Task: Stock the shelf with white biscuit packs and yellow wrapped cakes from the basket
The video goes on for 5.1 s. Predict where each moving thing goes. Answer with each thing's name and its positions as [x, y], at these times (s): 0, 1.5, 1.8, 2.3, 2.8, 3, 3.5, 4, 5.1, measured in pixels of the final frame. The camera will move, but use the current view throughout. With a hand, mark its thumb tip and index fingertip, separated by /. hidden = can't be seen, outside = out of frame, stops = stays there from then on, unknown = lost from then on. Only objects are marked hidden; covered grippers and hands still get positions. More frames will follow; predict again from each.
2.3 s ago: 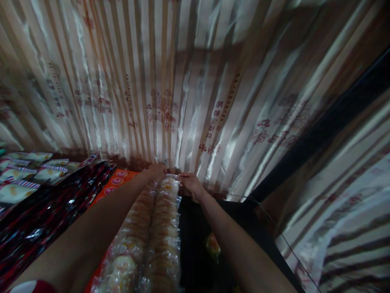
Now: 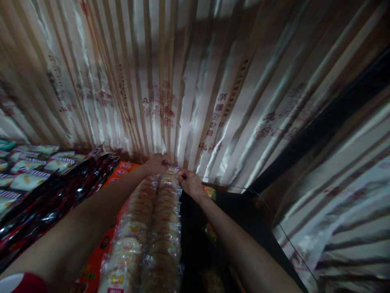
right hand: [179, 176]/[178, 178] [177, 190]/[179, 193] [175, 191]/[174, 195] [178, 188]/[176, 192] [176, 201]/[177, 202] [177, 197]/[178, 200] [177, 194]/[177, 199] [173, 206]/[175, 209] [171, 216]/[172, 219]

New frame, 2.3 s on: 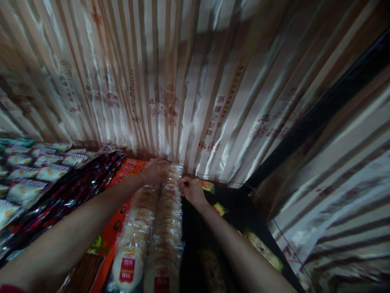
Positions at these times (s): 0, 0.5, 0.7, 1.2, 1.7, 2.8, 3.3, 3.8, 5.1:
left hand: [167, 181]/[167, 177] [165, 178]/[165, 181] [165, 178]/[165, 181] [166, 188]/[164, 187] [164, 182]/[164, 186] [163, 192]/[164, 193] [165, 198]/[166, 196] [162, 200]/[162, 200] [162, 207]/[162, 208]
right hand: [180, 182]/[178, 185] [178, 193]/[180, 195] [179, 190]/[180, 192] [179, 187]/[179, 191] [176, 197]/[178, 200] [174, 205]/[175, 208] [176, 201]/[175, 205] [176, 211]/[179, 214] [177, 217]/[177, 221]

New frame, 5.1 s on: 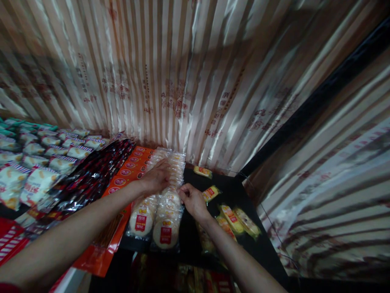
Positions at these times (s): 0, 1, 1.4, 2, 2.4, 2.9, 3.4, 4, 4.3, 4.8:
round white biscuit pack with red label: [166, 233] [166, 233] [166, 233] [166, 233] [166, 233] [166, 233] [165, 235] [165, 228] [165, 227] [162, 225]
left hand: [168, 183]/[168, 184] [168, 188]/[168, 186] [169, 187]/[167, 183] [163, 193]/[164, 194] [163, 193]/[163, 194] [164, 203]/[166, 193] [163, 202]/[164, 194] [162, 203]/[165, 197] [158, 260]/[167, 243] [142, 254]/[152, 238]
right hand: [180, 191]/[180, 195] [179, 200]/[181, 203] [181, 196]/[181, 200] [182, 196]/[183, 199] [178, 207]/[179, 212] [179, 205]/[179, 210] [175, 225]/[178, 226] [176, 219]/[178, 225] [177, 218]/[179, 221] [166, 227]/[170, 209]

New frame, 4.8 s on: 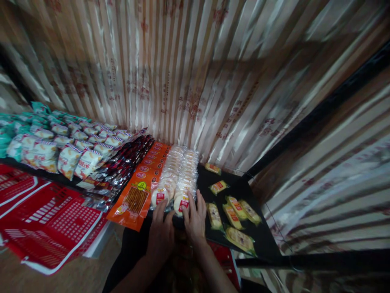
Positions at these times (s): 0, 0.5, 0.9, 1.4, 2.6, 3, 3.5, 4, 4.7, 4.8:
left hand: [169, 220]/[175, 210] [168, 200]/[165, 185] [169, 200]/[167, 185] [171, 201]/[169, 185] [170, 203]/[171, 189] [171, 202]/[169, 187] [173, 193]/[170, 178] [177, 187]/[173, 175] [180, 161]/[178, 155] [181, 162]/[179, 156]
right hand: [185, 205]/[188, 193] [184, 205]/[188, 192] [184, 204]/[191, 191] [186, 203]/[194, 191] [182, 204]/[192, 191] [183, 204]/[191, 191] [203, 193]/[206, 184] [198, 182]/[199, 177] [185, 163]/[187, 158] [185, 163]/[187, 158]

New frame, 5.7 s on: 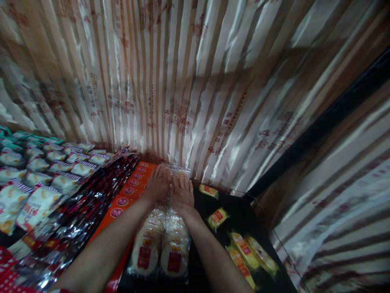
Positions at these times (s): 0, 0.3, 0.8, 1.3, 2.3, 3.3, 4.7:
left hand: [167, 182]/[168, 173] [167, 184]/[170, 177] [168, 182]/[170, 176] [169, 178]/[170, 173] [164, 193]/[162, 182] [155, 283]/[152, 245] [207, 279]/[216, 271]

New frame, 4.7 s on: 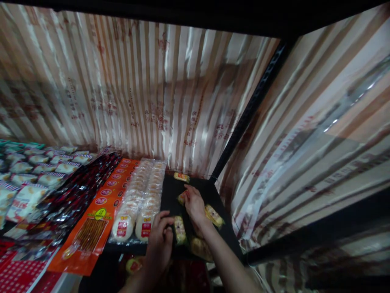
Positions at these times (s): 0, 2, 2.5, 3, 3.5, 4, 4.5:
yellow wrapped cake: [182, 177] [169, 173] stops
right hand: [187, 194]/[184, 186] [171, 171]/[169, 170] [173, 170]/[171, 168] unknown

